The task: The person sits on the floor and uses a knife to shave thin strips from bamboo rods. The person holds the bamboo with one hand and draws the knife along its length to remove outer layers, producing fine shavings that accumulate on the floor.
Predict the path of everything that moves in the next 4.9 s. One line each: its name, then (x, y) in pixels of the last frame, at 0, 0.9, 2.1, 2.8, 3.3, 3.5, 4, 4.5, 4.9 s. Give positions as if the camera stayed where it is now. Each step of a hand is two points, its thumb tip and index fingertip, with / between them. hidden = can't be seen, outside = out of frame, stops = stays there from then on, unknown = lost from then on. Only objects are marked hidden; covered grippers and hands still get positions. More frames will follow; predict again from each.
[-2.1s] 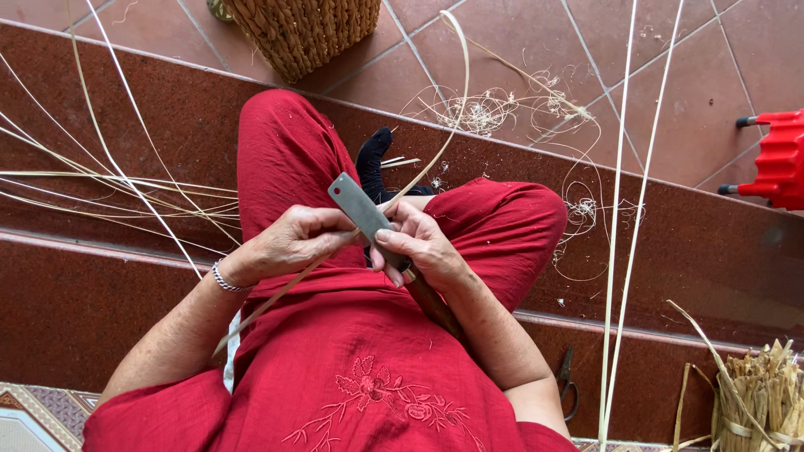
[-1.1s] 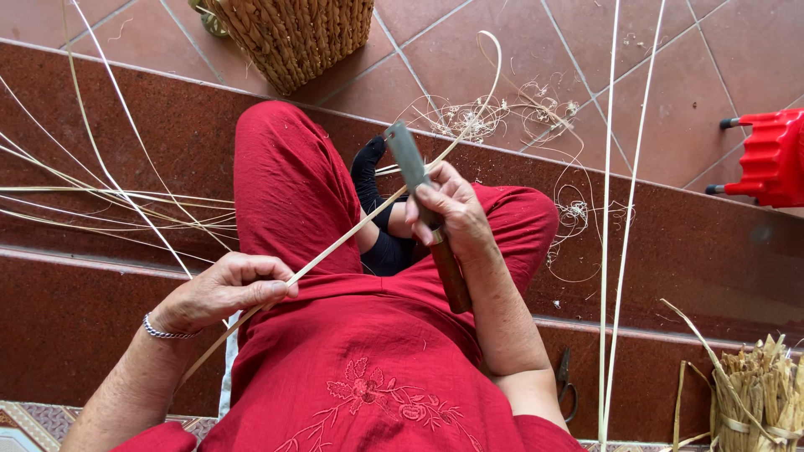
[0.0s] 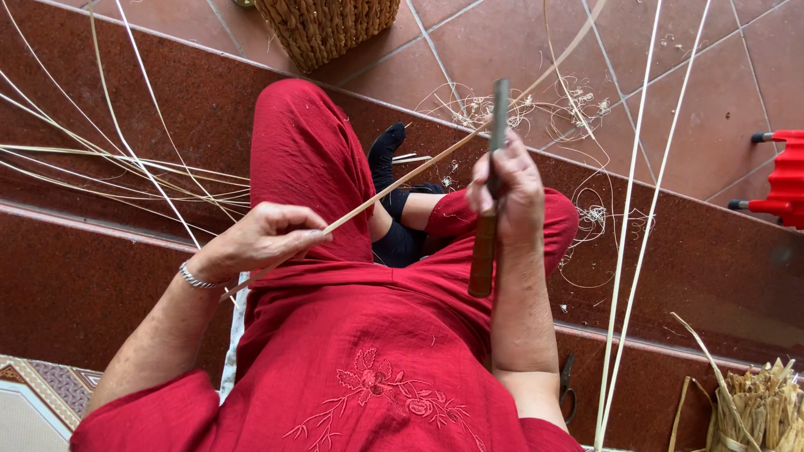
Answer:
knife with wooden handle: (491, 188) (440, 212) (420, 223) (402, 239) (432, 228) (398, 243) (391, 242) (413, 229) (449, 214)
thin bamboo strip: (421, 168) (408, 184) (425, 172) (430, 164) (426, 127) (429, 120) (452, 151) stops
left hand: (320, 237)/(332, 239) (316, 245)/(325, 255) (341, 232)/(352, 241) (346, 219)/(357, 229) (337, 212)/(336, 205) (348, 220)/(348, 209) (353, 232)/(357, 227) (335, 248)/(339, 242) (311, 250)/(316, 246)
right hand: (498, 152)/(487, 121) (437, 183)/(438, 173) (418, 197)/(417, 188) (396, 220)/(389, 201) (429, 199)/(414, 169) (388, 220)/(373, 197) (385, 225)/(376, 211) (408, 203)/(402, 194) (442, 183)/(432, 160)

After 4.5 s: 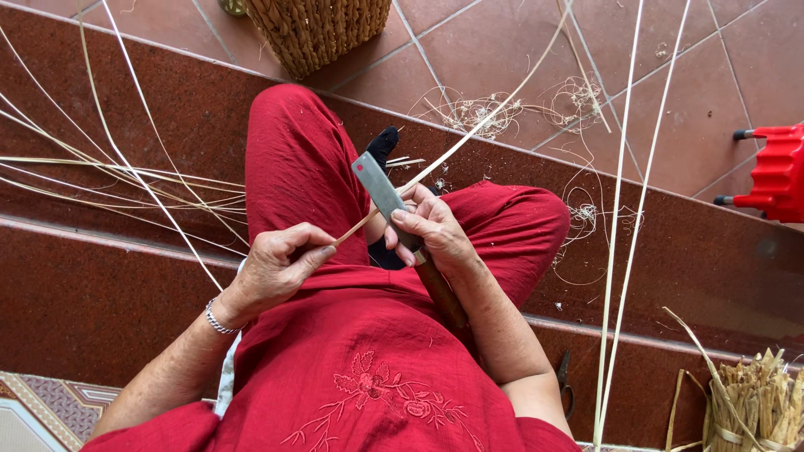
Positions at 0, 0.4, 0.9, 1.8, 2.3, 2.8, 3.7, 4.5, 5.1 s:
knife with wooden handle: (407, 234) (442, 218) (421, 227) (490, 228) (499, 225) (521, 226) (519, 230) (493, 229) (502, 233)
thin bamboo strip: (446, 156) (446, 151) (443, 149) outside outside (134, 220) hidden hidden hidden
left hand: (330, 253)/(334, 248) (306, 255)/(311, 251) (335, 231)/(337, 230) outside outside (209, 252)/(219, 252) (234, 221)/(234, 226) (244, 214)/(254, 218) (205, 201)/(214, 204)
right hand: (401, 208)/(396, 199) (435, 188)/(425, 166) (412, 196)/(403, 177) (496, 204)/(484, 180) (508, 192)/(492, 172) (526, 189)/(512, 171) (523, 195)/(511, 176) (495, 193)/(484, 164) (505, 198)/(492, 174)

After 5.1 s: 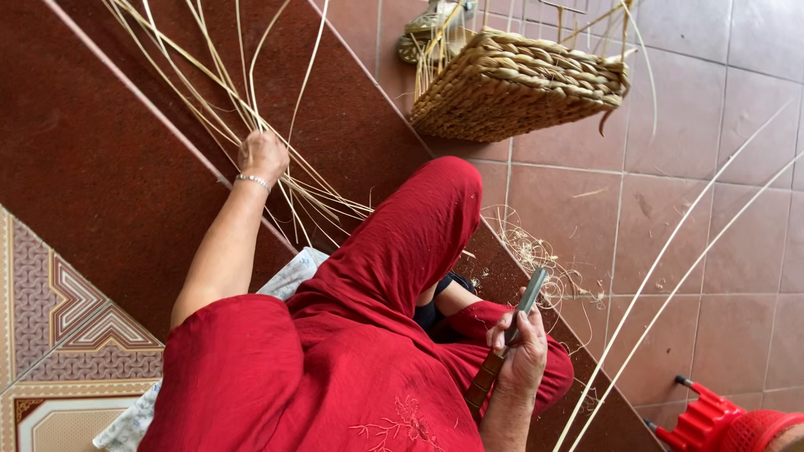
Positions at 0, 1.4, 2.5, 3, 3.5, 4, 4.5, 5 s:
knife with wooden handle: (506, 339) (506, 351) (546, 339) (510, 329) (496, 320) (505, 318) (515, 318) (513, 312)
thin bamboo strip: (255, 113) (301, 19) (464, 246) (476, 268) (532, 299) (527, 290) (504, 281) (493, 269)
left hand: (274, 149)/(277, 156) (302, 27)/(314, 33) (427, 216)/(440, 218) (431, 233)/(439, 218) (493, 275)/(495, 271) (459, 270)/(463, 270) (429, 259)/(434, 260) (425, 247)/(433, 245)
right hand: (526, 315)/(524, 292) (530, 323)/(531, 304) (565, 325)/(577, 292) (526, 313)/(527, 286) (510, 304)/(507, 284) (520, 303)/(516, 287) (532, 302)/(532, 291) (531, 293)/(532, 283)

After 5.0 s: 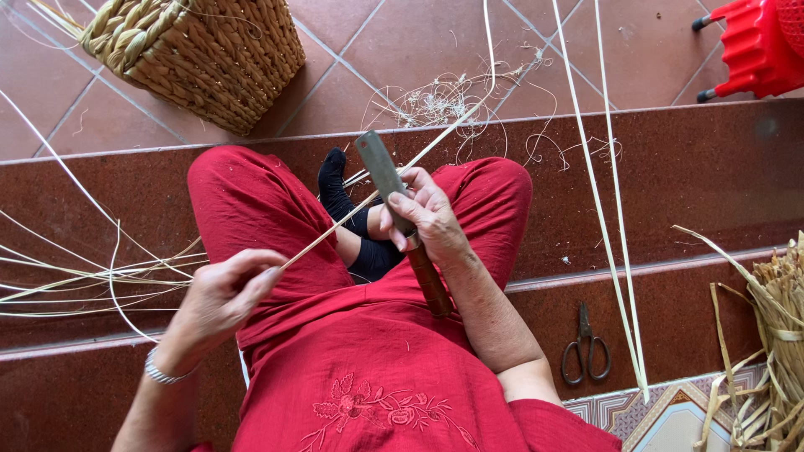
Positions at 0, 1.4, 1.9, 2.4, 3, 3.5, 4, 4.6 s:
knife with wooden handle: (404, 223) (402, 222) (372, 237) (383, 231) (407, 212) (425, 199) (400, 210) (411, 214)
thin bamboo strip: (345, 217) (321, 240) (319, 229) (328, 225) (318, 226) (278, 228) (260, 219) (313, 210)
left hand: (272, 274)/(282, 261) (231, 313)/(240, 301) (288, 266)/(289, 248) (296, 254)/(302, 250) (228, 291)/(237, 282) (130, 310)/(143, 301) (184, 251)/(175, 207) (277, 230)/(279, 221)
right hand: (396, 194)/(394, 182) (396, 194)/(392, 186) (360, 208)/(358, 201) (372, 205)/(370, 197) (402, 182)/(401, 175) (422, 167)/(423, 161) (393, 177)/(394, 171) (407, 183)/(406, 173)

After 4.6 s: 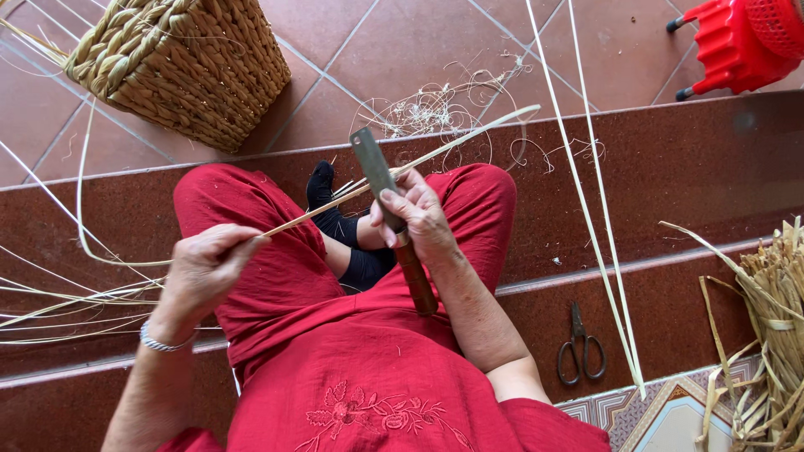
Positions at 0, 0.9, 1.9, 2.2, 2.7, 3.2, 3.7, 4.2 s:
knife with wooden handle: (393, 221) (423, 210) (387, 230) (401, 219) (415, 210) (368, 245) (404, 221) (389, 245)
thin bamboo strip: (295, 222) (220, 233) (303, 229) (280, 236) (261, 242) (230, 269) (305, 243) (297, 235)
left hand: (260, 244)/(262, 234) (110, 272)/(108, 264) (292, 235)/(297, 232) (265, 248)/(273, 244) (240, 253)/(249, 241) (330, 229)/(329, 225) (300, 248)/(301, 247) (285, 243)/(289, 242)
right hand: (388, 190)/(386, 181) (423, 178)/(423, 168) (379, 205)/(381, 192) (397, 192)/(398, 177) (413, 181)/(417, 165) (361, 223)/(357, 210) (398, 195)/(397, 184) (381, 220)/(369, 192)

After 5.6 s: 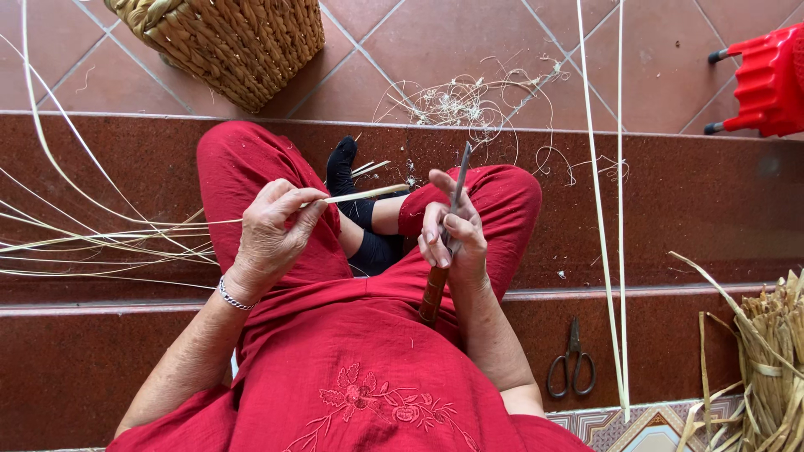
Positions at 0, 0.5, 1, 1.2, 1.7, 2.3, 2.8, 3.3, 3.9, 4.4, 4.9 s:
knife with wooden handle: (448, 235) (450, 237) (496, 212) (619, 232) (687, 277) (589, 231) (552, 221) (541, 218) (555, 219) (574, 228) (426, 251)
thin bamboo strip: (232, 221) (233, 230) (231, 227) (245, 225) (344, 182) (337, 183) (333, 189) (335, 187) (260, 226) (222, 244) (248, 236)
left hand: (324, 203)/(321, 195) (332, 202)/(336, 195) (327, 199)/(328, 199) (325, 200)/(327, 199) (332, 188)/(334, 191) (325, 193)/(329, 191) (321, 197)/(326, 195) (322, 195)/(327, 193) (348, 199)/(358, 190) (349, 195)/(357, 188) (370, 214)/(375, 211)
right hand: (451, 216)/(435, 174) (454, 213)/(426, 178) (520, 193)/(493, 180) (645, 224)/(630, 207) (682, 274)/(692, 259) (580, 231)/(576, 231) (553, 220)/(558, 222) (548, 212)/(549, 222) (550, 216)/(552, 226) (601, 209)/(585, 201) (447, 220)/(404, 201)

